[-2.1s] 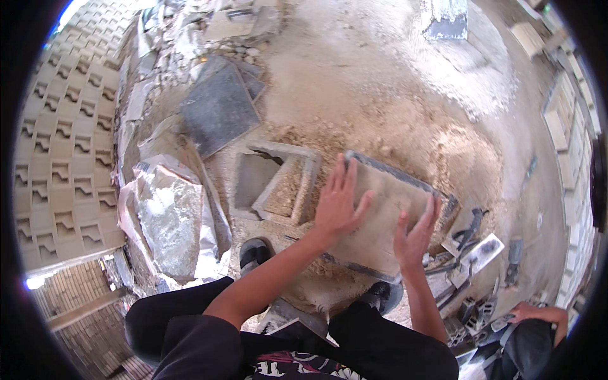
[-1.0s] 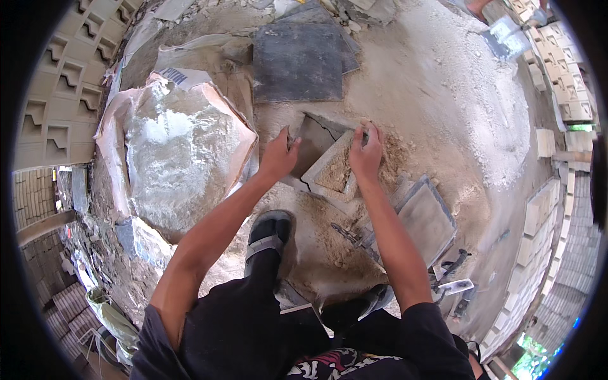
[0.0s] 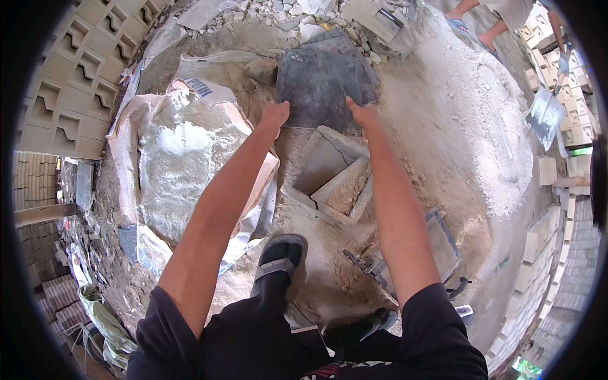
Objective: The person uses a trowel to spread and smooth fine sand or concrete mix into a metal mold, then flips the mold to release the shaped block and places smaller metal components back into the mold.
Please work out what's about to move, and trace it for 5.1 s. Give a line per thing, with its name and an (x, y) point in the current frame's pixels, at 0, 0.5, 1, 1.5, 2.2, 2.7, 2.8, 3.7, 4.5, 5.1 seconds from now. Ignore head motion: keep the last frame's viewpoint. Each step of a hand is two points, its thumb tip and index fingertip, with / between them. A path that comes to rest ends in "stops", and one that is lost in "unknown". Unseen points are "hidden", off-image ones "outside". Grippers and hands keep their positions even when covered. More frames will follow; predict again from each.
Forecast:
square metal block mold: (435, 249) (435, 249) (435, 249) (435, 249) (411, 252) (415, 250) (410, 251) (441, 246) (441, 208) (429, 203)
dark square flat plate: (321, 88) (338, 124) (336, 181) (338, 201) stops
left hand: (283, 100)/(275, 103) (274, 131)/(271, 121) (285, 180)/(277, 160) (404, 149)/(399, 116) (352, 262)/(353, 236) (346, 247)/(348, 236) (345, 250)/(347, 237) (400, 216)/(404, 205) (420, 176)/(422, 170) (407, 180)/(408, 174)
right hand: (343, 98)/(355, 106) (373, 162)/(374, 161) (353, 211)/(366, 206) (457, 242)/(450, 244) (425, 268)/(409, 264) (425, 265)/(412, 269) (426, 266)/(412, 269) (481, 245)/(463, 249) (446, 236)/(441, 239) (453, 227)/(442, 233)

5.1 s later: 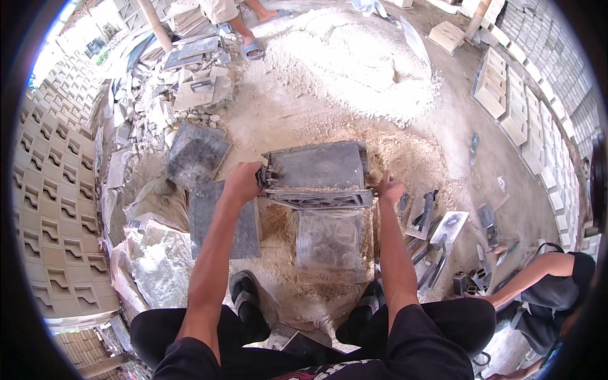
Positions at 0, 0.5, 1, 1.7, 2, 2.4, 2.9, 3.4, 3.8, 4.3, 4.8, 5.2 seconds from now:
square metal block mold: (316, 174) (289, 176) (227, 201) (209, 213) (215, 209) (217, 208) (217, 208) (209, 215) (211, 216) (214, 217) (215, 211) (220, 204)
left hand: (262, 178)/(260, 174) (219, 208)/(219, 202) (194, 250)/(196, 250) (198, 254)/(195, 252) (191, 249)/(188, 238) (163, 220)/(163, 216) (166, 190)/(164, 191) (175, 185)/(188, 188) (177, 183)/(188, 185) (179, 181)/(190, 183) (173, 184)/(188, 186) (181, 207)/(194, 213)
right hand: (386, 168)/(386, 180) (375, 132)/(386, 146) (268, 133)/(274, 128) (266, 143)/(280, 149) (300, 209)/(309, 214) (297, 220)/(303, 227) (285, 178)/(287, 184) (279, 178)/(270, 177) (281, 176)/(272, 174) (280, 170)/(270, 171) (271, 164)/(261, 169) (264, 195)/(262, 198)

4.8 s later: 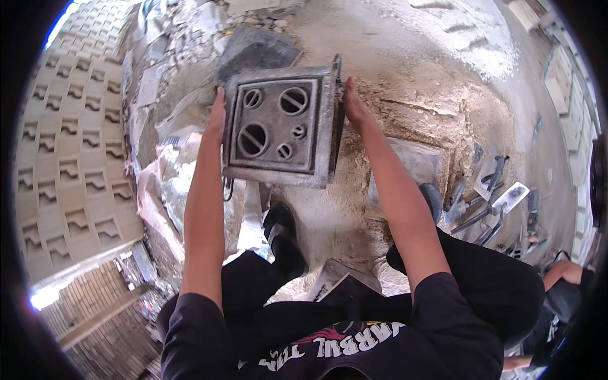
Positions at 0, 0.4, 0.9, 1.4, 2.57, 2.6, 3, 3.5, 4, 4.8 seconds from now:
square metal block mold: (279, 123) (286, 116) (278, 121) (283, 119) (285, 134) (286, 134) (285, 142) (283, 141) (277, 141) (277, 129)
left hand: (224, 92)/(242, 95) (230, 119)/(244, 127) (234, 130)/(254, 133) (218, 119)/(232, 127) (239, 126)/(251, 154) (240, 127)/(252, 154) (240, 134)/(251, 158) (235, 133)/(245, 158) (232, 131)/(238, 165) (233, 120)/(236, 153)
right hand: (354, 78)/(336, 83) (345, 111)/(335, 115) (342, 108)/(323, 110) (320, 74)/(330, 83) (313, 91)/(341, 111) (315, 92)/(343, 113) (319, 100)/(341, 118) (313, 98)/(334, 124) (308, 91)/(332, 121) (313, 88)/(337, 116)

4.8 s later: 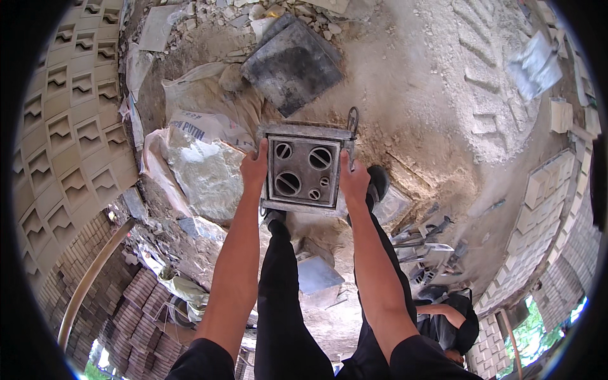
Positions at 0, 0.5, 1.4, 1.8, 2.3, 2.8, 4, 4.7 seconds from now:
left hand: (265, 140)/(260, 163) (266, 142)/(260, 162) (285, 174)/(279, 157) (266, 224)/(262, 214) (292, 192)/(271, 175) (322, 172)/(295, 154) stops
right hand: (344, 151)/(350, 173) (344, 153)/(350, 174) (351, 195)/(355, 195) (310, 242)/(313, 240) (353, 210)/(354, 215) (347, 86)/(348, 101) (347, 88)/(347, 102) (344, 91)/(358, 109)

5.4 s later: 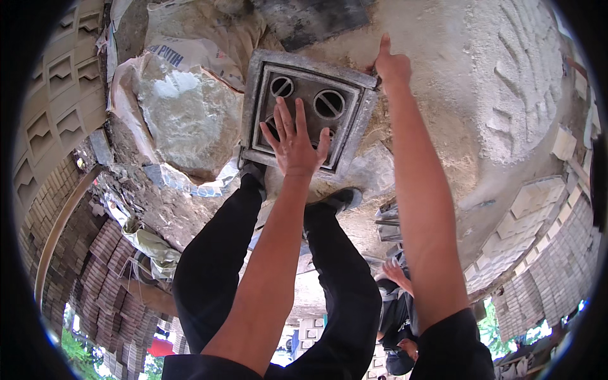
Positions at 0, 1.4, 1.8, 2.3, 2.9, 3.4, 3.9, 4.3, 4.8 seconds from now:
square metal block mold: (308, 114) (306, 115) (300, 116) (299, 120) (297, 113) (294, 106) (302, 104) (306, 99) (313, 108)
right hand: (377, 36)/(377, 61) (375, 30)/(368, 53) (387, 26)/(369, 56) (376, 47)/(396, 43) (319, 109)/(342, 100) (319, 110)/(340, 101) (323, 111)/(340, 103) (279, 108)/(292, 99) (265, 100)/(300, 98)

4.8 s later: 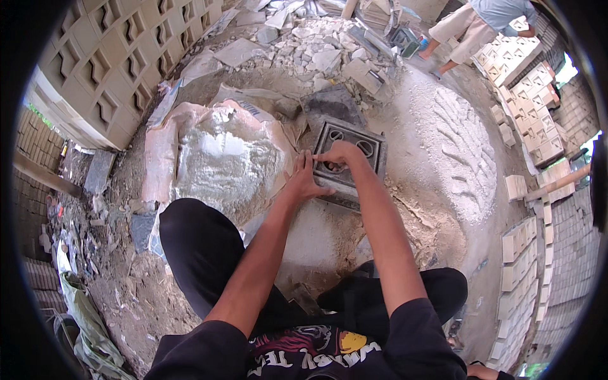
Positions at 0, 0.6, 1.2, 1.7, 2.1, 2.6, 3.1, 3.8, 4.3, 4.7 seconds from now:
square metal block mold: (349, 161) (347, 160) (343, 160) (336, 154) (342, 158) (345, 160) (343, 159) (346, 162) (351, 164) (348, 158)
left hand: (331, 193)/(305, 152) (337, 186)/(299, 151) (308, 194)/(288, 171) (294, 182)/(285, 183) (298, 183)/(291, 179) (296, 180)/(291, 180) (299, 165)/(301, 147) (334, 166)/(326, 147) (338, 168)/(330, 149) (333, 163)/(324, 144)
right hand: (312, 158)/(333, 166) (308, 158)/(336, 165) (354, 152)/(370, 147) (335, 170)/(353, 161) (336, 171)/(353, 163) (337, 172)/(353, 164) (345, 161)/(361, 153) (383, 131)/(386, 142) (382, 136)/(382, 146) (375, 162)/(377, 170)

